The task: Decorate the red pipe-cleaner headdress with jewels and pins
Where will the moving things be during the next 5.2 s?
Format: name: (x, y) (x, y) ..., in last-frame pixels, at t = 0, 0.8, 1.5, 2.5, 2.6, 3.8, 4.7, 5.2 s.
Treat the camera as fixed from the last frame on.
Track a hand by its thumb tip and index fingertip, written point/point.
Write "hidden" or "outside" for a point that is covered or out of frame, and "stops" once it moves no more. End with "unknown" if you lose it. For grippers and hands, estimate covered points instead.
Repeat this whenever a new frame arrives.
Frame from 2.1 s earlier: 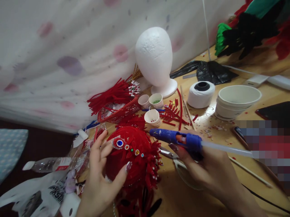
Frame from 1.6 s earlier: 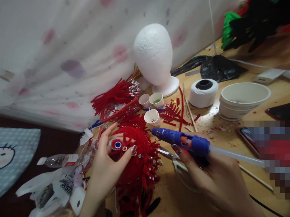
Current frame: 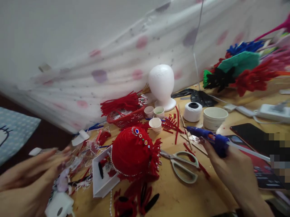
blue hot glue gun: (212, 139) (213, 149) (209, 150) stops
red pipe-cleaner headdress: (133, 153) (133, 153) (134, 146) (137, 144) (137, 144) (141, 141) (142, 146) (138, 136)
right hand: (203, 141)/(207, 150) (211, 159)/(216, 153) (136, 145)/(138, 134) (142, 143)/(142, 135) (142, 143)/(142, 135) (146, 146)/(150, 140) (155, 145)/(149, 152) (147, 141)/(142, 138)

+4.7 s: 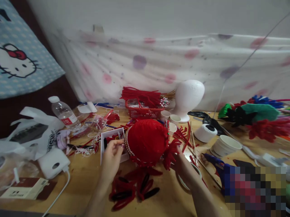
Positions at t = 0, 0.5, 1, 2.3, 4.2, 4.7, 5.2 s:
red pipe-cleaner headdress: (148, 142) (149, 133) (146, 137) (143, 135) stops
bunch of long jewel-headed pins: hidden hidden hidden hidden (165, 84) (167, 68) (175, 80)
left hand: (124, 145)/(122, 146) (129, 134)/(127, 128) (123, 136)/(123, 129) (117, 131)/(116, 134) (166, 88)/(163, 91) (169, 73)/(167, 75) (176, 88)/(185, 86)
right hand: (177, 145)/(166, 149) (181, 139)/(171, 135) (174, 151)/(166, 143) (205, 149)/(204, 160) unknown

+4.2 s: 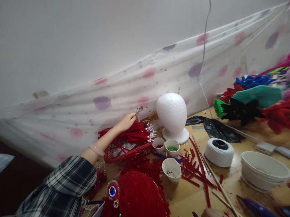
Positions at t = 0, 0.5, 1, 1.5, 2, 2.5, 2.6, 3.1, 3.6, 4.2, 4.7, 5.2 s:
bunch of long jewel-headed pins: (138, 112) (127, 101) (112, 154) hidden hidden outside outside outside outside outside outside outside
left hand: (140, 117)/(139, 120) (131, 105)/(131, 108) (122, 162)/(134, 152) unknown

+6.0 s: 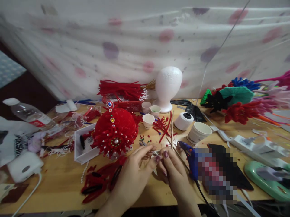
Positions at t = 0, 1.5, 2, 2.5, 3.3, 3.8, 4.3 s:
red pipe-cleaner headdress: (116, 131) (107, 129) (106, 129) (106, 129) (100, 128) (104, 128) (104, 129)
pair of red- and blue-headed pins: (159, 151) (76, 100) (71, 97) (74, 97) (99, 94) (100, 92) (104, 92)
left hand: (157, 156)/(157, 147) (80, 102)/(83, 103) (77, 100)/(78, 100) (79, 101)/(80, 100) (103, 99)/(104, 98) (105, 98)/(104, 97) (109, 100)/(108, 100)
right hand: (163, 151)/(160, 163) (113, 108)/(114, 111) (115, 87)/(120, 96) (129, 100)/(132, 82) (105, 109)/(107, 105) (110, 107)/(114, 104) (110, 107)/(114, 104)

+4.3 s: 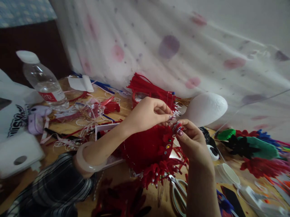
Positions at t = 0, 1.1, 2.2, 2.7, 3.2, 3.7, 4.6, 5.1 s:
red pipe-cleaner headdress: (149, 148) (151, 150) (153, 154) (154, 155) (155, 158) (151, 158) (162, 165) (164, 165)
pair of red- and blue-headed pins: (170, 105) (168, 109) (168, 110) (170, 110) (171, 112) (169, 113) (173, 112) (169, 108)
left hand: (172, 118)/(171, 118) (173, 126)/(172, 122) (166, 131)/(170, 124) (165, 132)/(171, 126) (173, 135)/(174, 129) (167, 135)/(173, 132) (166, 135)/(171, 133) unknown
right hand: (176, 131)/(176, 125) (172, 136)/(174, 129) (175, 137)/(177, 126) (176, 141)/(179, 131) (178, 144)/(182, 135) (177, 141)/(177, 135) (179, 140)/(178, 136) unknown

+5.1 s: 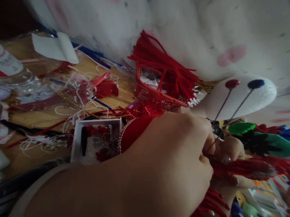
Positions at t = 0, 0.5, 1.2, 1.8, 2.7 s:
red pipe-cleaner headdress: (187, 196) (188, 195) (174, 188) stops
pair of red- and blue-headed pins: (219, 105) (215, 96) hidden hidden hidden

